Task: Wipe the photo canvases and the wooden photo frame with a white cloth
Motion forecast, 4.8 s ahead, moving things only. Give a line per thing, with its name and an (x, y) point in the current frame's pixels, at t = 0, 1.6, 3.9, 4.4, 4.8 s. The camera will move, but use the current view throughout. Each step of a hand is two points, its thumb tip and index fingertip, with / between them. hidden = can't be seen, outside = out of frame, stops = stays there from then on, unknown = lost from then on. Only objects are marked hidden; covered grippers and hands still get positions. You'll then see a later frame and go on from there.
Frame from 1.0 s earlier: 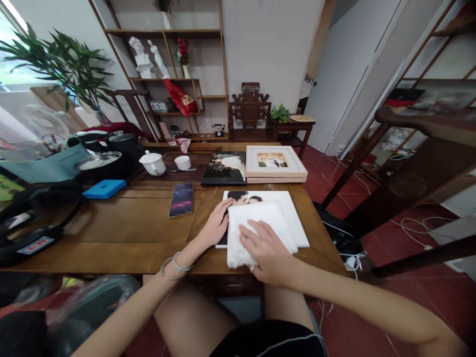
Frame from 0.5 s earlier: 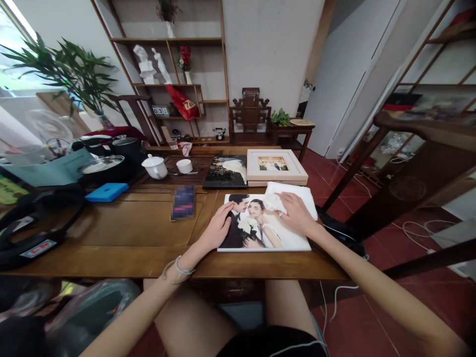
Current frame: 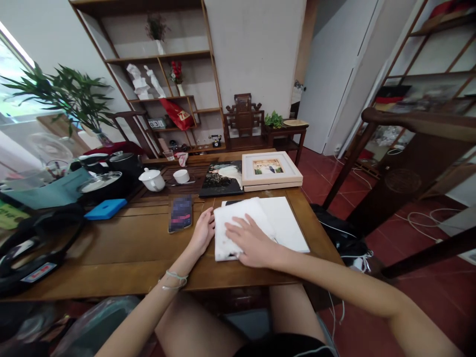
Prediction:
white folded cloth: (242, 228) (309, 233) (285, 217) (312, 198) (289, 208)
white wedding photo canvas with yellow stand: (262, 227) (252, 224) (255, 227) stops
left hand: (214, 211)/(214, 209) (218, 243)/(215, 232) (229, 226)/(219, 233) (232, 225)/(233, 214) (232, 224)/(233, 212)
right hand: (239, 256)/(225, 242) (287, 233)/(284, 213) (297, 210)/(290, 207) (314, 202)/(312, 193) (286, 221)/(273, 204)

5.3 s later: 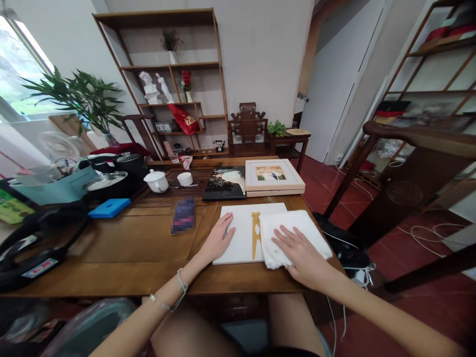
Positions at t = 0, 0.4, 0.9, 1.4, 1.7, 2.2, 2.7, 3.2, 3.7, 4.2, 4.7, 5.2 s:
white folded cloth: (293, 238) (283, 213) (293, 245) (278, 210) (279, 245) (270, 214) (264, 234) (249, 253) (255, 219) (238, 209) (287, 213) (268, 220)
right hand: (292, 264)/(270, 241) (279, 226)/(267, 208) (292, 273)/(269, 244) (270, 224)/(261, 207) (280, 273)/(256, 244) (258, 229)/(252, 212) (258, 248)/(247, 228) (229, 283)/(227, 252) (245, 222)/(243, 219) (233, 219)/(229, 215) (283, 230)/(271, 214) (260, 235)/(249, 219)

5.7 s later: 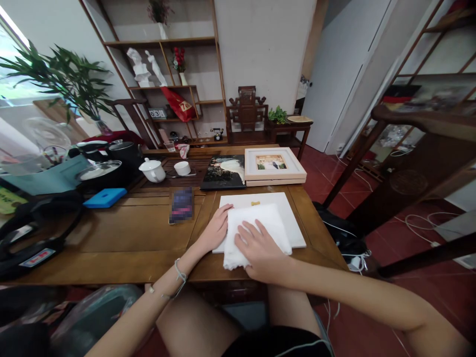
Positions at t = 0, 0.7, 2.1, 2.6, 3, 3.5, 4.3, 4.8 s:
white folded cloth: (257, 234) (263, 242) (274, 198) (296, 245) (276, 201) (279, 219) (254, 246) (246, 252)
right hand: (246, 262)/(235, 240) (259, 274)/(241, 244) (266, 208)/(261, 193) (294, 266)/(271, 242) (263, 213)/(258, 198) (271, 233)/(260, 210) (235, 265)/(228, 237) (224, 283)/(221, 246)

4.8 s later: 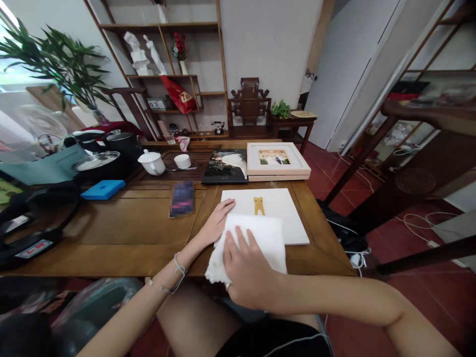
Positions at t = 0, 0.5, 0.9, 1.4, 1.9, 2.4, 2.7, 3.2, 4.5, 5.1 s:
white folded cloth: (248, 248) (254, 195) (243, 193) (281, 198) (277, 216) (276, 218) (275, 210) (270, 240) (263, 199) (260, 199)
right hand: (226, 279)/(223, 241) (239, 190)/(242, 195) (229, 192)/(235, 193) (268, 212)/(261, 199) (272, 232)/(257, 214) (266, 245)/(250, 219) (268, 226)/(255, 205) (272, 274)/(244, 240) (250, 217)/(244, 198) (246, 213)/(243, 193)

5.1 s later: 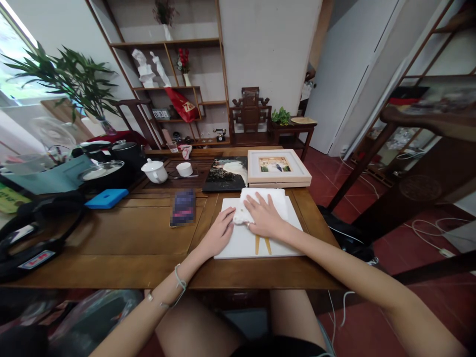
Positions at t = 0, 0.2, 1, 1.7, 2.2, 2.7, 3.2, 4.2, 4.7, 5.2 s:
white folded cloth: (261, 207) (259, 212) (253, 261) (238, 202) (279, 203) (276, 236) (273, 205) (272, 223) (268, 208) (271, 260)
right hand: (247, 223)/(244, 202) (241, 234)/(241, 211) (229, 287)/(228, 252) (224, 200)/(229, 204) (269, 204)/(267, 203) (269, 255)/(255, 235) (264, 224)/(257, 206) (256, 249)/(250, 235) (257, 223)/(251, 206) (272, 303)/(247, 261)

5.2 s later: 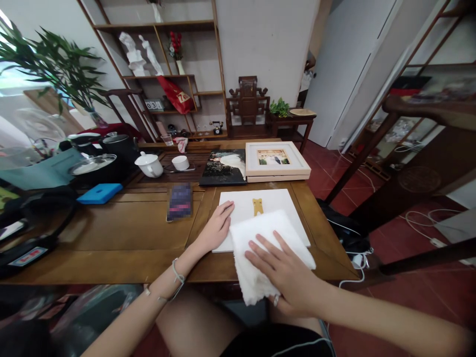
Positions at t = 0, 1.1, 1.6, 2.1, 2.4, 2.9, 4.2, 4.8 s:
white folded cloth: (269, 253) (285, 226) (290, 204) (285, 212) (266, 198) (258, 220) (254, 240) (257, 203)
right hand: (270, 294)/(245, 254) (280, 247)/(265, 226) (280, 221)/(273, 208) (270, 219)/(265, 204) (248, 208)/(247, 198) (247, 232)/(242, 213) (233, 270)/(228, 245) (242, 221)/(239, 208)

